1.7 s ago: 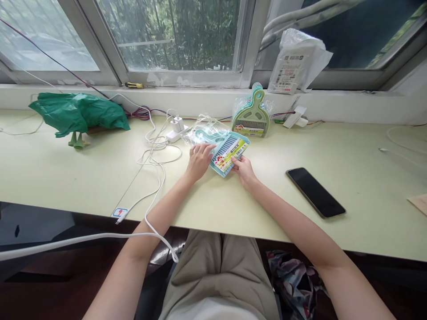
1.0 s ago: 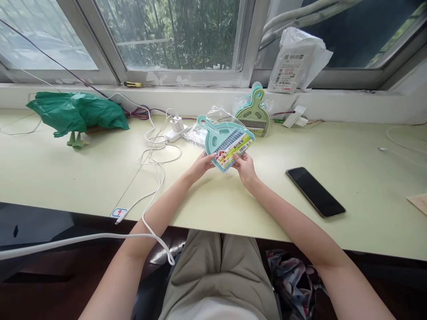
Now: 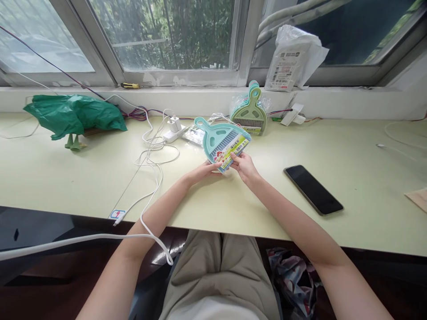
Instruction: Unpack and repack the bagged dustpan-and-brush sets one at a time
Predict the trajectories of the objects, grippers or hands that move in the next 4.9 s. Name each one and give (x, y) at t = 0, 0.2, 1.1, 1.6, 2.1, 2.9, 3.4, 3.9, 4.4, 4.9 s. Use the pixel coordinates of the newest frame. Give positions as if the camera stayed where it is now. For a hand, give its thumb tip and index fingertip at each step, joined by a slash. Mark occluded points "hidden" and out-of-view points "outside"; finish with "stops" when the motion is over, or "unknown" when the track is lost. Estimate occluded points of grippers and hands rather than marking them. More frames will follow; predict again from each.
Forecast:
bagged blue dustpan-and-brush set: (223, 143) (224, 142) (226, 141) (226, 140) (226, 139) (226, 139) (224, 140) (213, 141) (217, 144) (220, 146)
left hand: (223, 163)/(227, 157) (224, 164)/(229, 157) (219, 160)/(222, 154) (219, 160)/(221, 154) (219, 160)/(221, 154) (219, 161)/(220, 154) (215, 160)/(218, 152) (203, 155)/(206, 151) (203, 156)/(208, 153) (212, 157)/(213, 157)
right hand: (230, 152)/(230, 151) (229, 151)/(230, 151) (231, 152)/(232, 150) (232, 151)/(232, 150) (231, 151)/(232, 150) (232, 152)/(232, 150) (234, 151)/(231, 153) (251, 145)/(243, 139) (238, 149)/(235, 146) (242, 147)/(238, 148)

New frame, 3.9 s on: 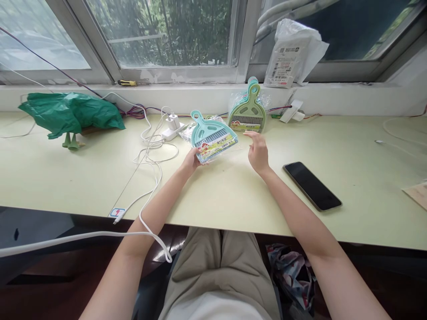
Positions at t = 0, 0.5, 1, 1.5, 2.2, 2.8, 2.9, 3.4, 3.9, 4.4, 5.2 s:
bagged blue dustpan-and-brush set: (212, 139) (216, 141) (219, 144) (219, 141) (221, 141) (222, 141) (223, 141) (225, 136) stops
left hand: (202, 153)/(205, 149) (202, 154)/(207, 150) (211, 155)/(212, 155) (212, 163)/(212, 155) (213, 164)/(213, 157) (214, 158)/(214, 155) (211, 151)/(214, 150) (214, 151)/(200, 134) (210, 151)/(208, 150) stops
right hand: (250, 142)/(242, 136) (238, 147)/(234, 143) (241, 144)/(237, 146) (241, 145)/(239, 146) (240, 144)/(243, 134) (240, 146)/(238, 140) (241, 146)/(239, 140) (243, 144)/(242, 139) (241, 145)/(242, 140) (237, 145)/(241, 138) (235, 149)/(241, 139)

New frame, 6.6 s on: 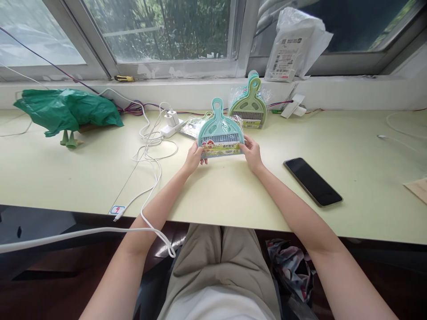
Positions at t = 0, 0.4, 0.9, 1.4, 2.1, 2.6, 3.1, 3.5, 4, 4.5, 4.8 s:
bagged blue dustpan-and-brush set: (220, 132) (219, 134) (214, 134) (198, 127) (197, 125) (197, 126) (197, 124) (199, 118) stops
green dustpan: (250, 108) (250, 108) (250, 108) (250, 108) (250, 108) (250, 108) (250, 108) (250, 108) (250, 108) (243, 113) (238, 125)
green hand brush with gray bristles: (250, 109) (250, 109) (250, 109) (250, 109) (250, 109) (250, 109) (250, 109) (250, 109) (250, 109) (243, 114) (238, 124)
clear plastic bag: (250, 106) (250, 106) (250, 106) (250, 106) (250, 106) (250, 106) (250, 106) (250, 106) (250, 106) (244, 111) (238, 123)
colorful paper label card: (250, 123) (250, 123) (250, 123) (250, 123) (250, 123) (250, 123) (250, 123) (250, 123) (250, 123) (240, 125) (235, 135)
left hand: (204, 149)/(204, 146) (202, 146)/(203, 147) (178, 137)/(182, 137) (175, 142)/(179, 141) (179, 141)/(184, 141) (187, 144)/(189, 141) (196, 141)/(197, 133) (199, 137)/(200, 130) (202, 134)/(202, 126) (199, 134)/(199, 128) (199, 134)/(199, 126)
right hand: (238, 143)/(238, 135) (236, 145)/(237, 137) (231, 144)/(231, 138) (208, 134)/(210, 130) (209, 133)/(211, 127) (212, 132)/(212, 128) (211, 130)/(213, 127) (238, 126)/(239, 120) (254, 129)/(264, 123) (252, 128)/(258, 127) (248, 137)/(254, 137)

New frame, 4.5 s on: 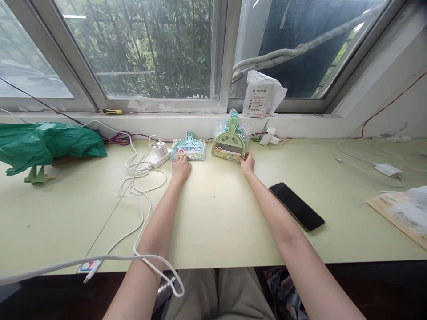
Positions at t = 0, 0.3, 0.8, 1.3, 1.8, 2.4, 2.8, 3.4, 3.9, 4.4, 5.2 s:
green dustpan: (230, 145) (225, 156) (218, 171) (216, 177) (214, 173) (227, 178) (226, 180) (228, 182) (224, 188) (224, 188) (233, 176)
green hand brush with gray bristles: (230, 145) (225, 155) (218, 169) (216, 175) (213, 170) (227, 178) (226, 179) (228, 181) (224, 187) (223, 187) (232, 175)
clear plastic bag: (230, 143) (225, 155) (217, 170) (216, 177) (214, 176) (226, 180) (222, 180) (221, 182) (217, 188) (213, 189) (157, 178)
colorful paper label card: (228, 156) (224, 166) (219, 183) (219, 189) (220, 183) (233, 180) (234, 182) (235, 182) (231, 188) (231, 188) (239, 177)
left hand: (189, 163)/(189, 157) (189, 163)/(188, 155) (187, 159)/(196, 163) (207, 175)/(205, 173) (204, 175)/(201, 170) (212, 189)/(216, 186) (206, 179)/(209, 186) (191, 167)/(193, 167) (200, 175)/(200, 172) (199, 176)/(199, 177) (146, 168)/(129, 157)
right hand: (238, 156)/(243, 155) (236, 165)/(241, 164) (231, 179)/(235, 175) (234, 181)/(234, 167) (227, 185)/(225, 190) (242, 174)/(242, 173) (240, 175)/(243, 173) (245, 175)/(245, 171) (238, 179)/(238, 176) (238, 180)/(238, 175) (247, 172)/(250, 171)

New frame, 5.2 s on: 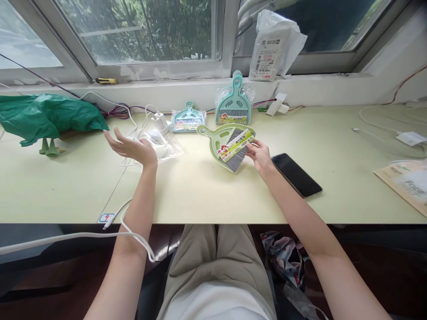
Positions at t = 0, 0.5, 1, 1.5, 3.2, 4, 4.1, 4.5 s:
green dustpan: (230, 146) (222, 149) (214, 152) (219, 160) (217, 164) (203, 163) stops
green hand brush with gray bristles: (230, 145) (221, 147) (213, 152) (218, 158) (259, 149) (240, 160) stops
colorful paper label card: (236, 146) (228, 151) (244, 144) (269, 144) (274, 142) stops
left hand: (142, 138)/(123, 127) (210, 155)/(211, 151) (200, 149)/(202, 151) (205, 154)/(208, 158) (202, 151)/(206, 157) (190, 150)/(192, 153) (189, 149)/(191, 152) (185, 147)/(188, 151)
right hand: (245, 142)/(249, 141) (238, 146)/(240, 145) (254, 140)/(253, 145) (274, 144)/(273, 143) (255, 136)/(255, 147) (247, 151)/(246, 152) (248, 149)/(247, 151) (251, 148)/(249, 150)

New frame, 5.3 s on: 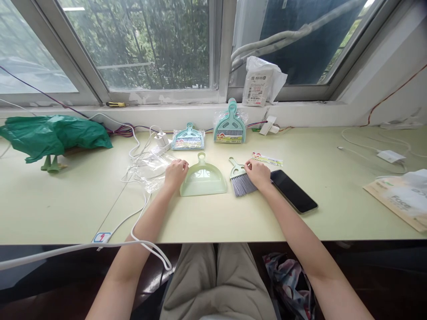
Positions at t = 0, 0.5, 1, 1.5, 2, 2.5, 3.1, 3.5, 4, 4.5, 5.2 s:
green dustpan: (204, 179) (204, 179) (204, 179) (204, 179) (203, 178) (215, 180) (228, 186) (234, 183) stops
green hand brush with gray bristles: (239, 176) (239, 176) (239, 176) (239, 179) (240, 178) (235, 180) (233, 185) stops
left hand: (186, 165)/(188, 167) (187, 165)/(188, 168) (187, 165)/(188, 169) (189, 166)/(189, 169) (190, 167)/(187, 172) (200, 173)/(198, 178) (215, 181)/(211, 185) (218, 188)/(220, 188) (209, 181)/(217, 179) stops
right hand: (247, 165)/(246, 167) (246, 166)/(245, 168) (244, 167)/(244, 169) (238, 173)/(243, 173) (238, 170)/(242, 171) (233, 172)/(237, 172) (228, 176)/(232, 174) (226, 179)/(227, 176) (223, 181)/(225, 179) stops

